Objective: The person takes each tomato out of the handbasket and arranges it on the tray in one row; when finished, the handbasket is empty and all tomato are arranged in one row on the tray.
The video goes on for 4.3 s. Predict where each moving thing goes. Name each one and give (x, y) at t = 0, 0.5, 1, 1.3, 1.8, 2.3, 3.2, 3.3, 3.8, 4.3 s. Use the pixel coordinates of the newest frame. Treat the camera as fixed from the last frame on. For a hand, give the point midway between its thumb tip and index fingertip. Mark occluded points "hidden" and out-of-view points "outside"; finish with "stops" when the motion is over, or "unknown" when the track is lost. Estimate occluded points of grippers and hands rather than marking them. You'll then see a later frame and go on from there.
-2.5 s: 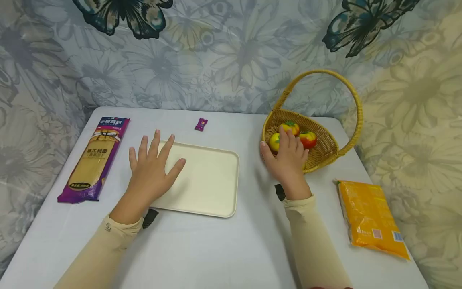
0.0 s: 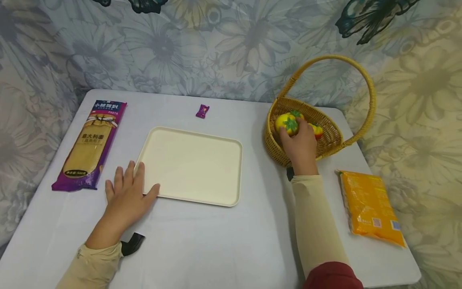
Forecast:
yellow-red tomato: (287, 124) (269, 125) (245, 142) (235, 152) (229, 157) stops
right hand: (297, 122) (278, 121) (253, 139) (242, 150) (236, 155) (236, 154) (241, 150) (244, 148) (272, 134) (307, 124)

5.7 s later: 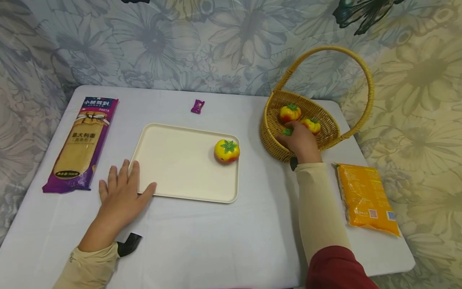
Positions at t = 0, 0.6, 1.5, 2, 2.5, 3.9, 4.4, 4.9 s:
yellow-red tomato: (288, 135) (288, 132) (232, 127) (201, 134) (199, 141) (205, 142) stops
right hand: (288, 131) (288, 129) (231, 119) (200, 129) (198, 136) (255, 99) (299, 84) (302, 102)

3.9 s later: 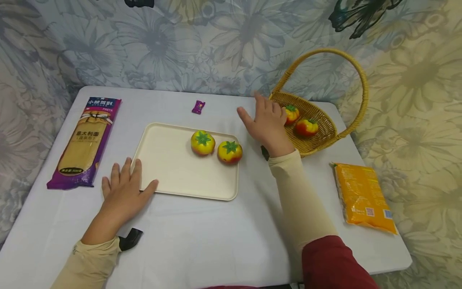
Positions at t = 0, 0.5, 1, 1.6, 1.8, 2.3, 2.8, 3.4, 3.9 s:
yellow-red tomato: (289, 115) (289, 115) (288, 114) (288, 113) (288, 112) (282, 100) (227, 104) (184, 128) (187, 133)
right hand: (254, 99) (296, 85) (300, 103) (297, 107) (298, 105) (291, 91) (235, 97) (190, 123) (192, 127)

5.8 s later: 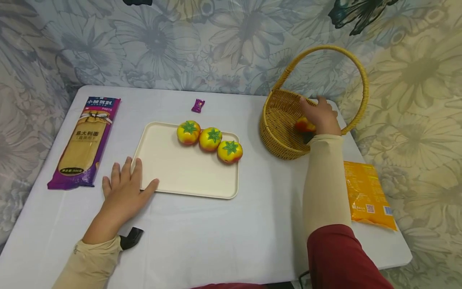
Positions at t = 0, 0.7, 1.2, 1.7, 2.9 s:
yellow-red tomato: (305, 125) (304, 124) (301, 123) (294, 102) (159, 123)
right hand: (319, 96) (313, 118) (306, 122) (302, 92) (159, 120)

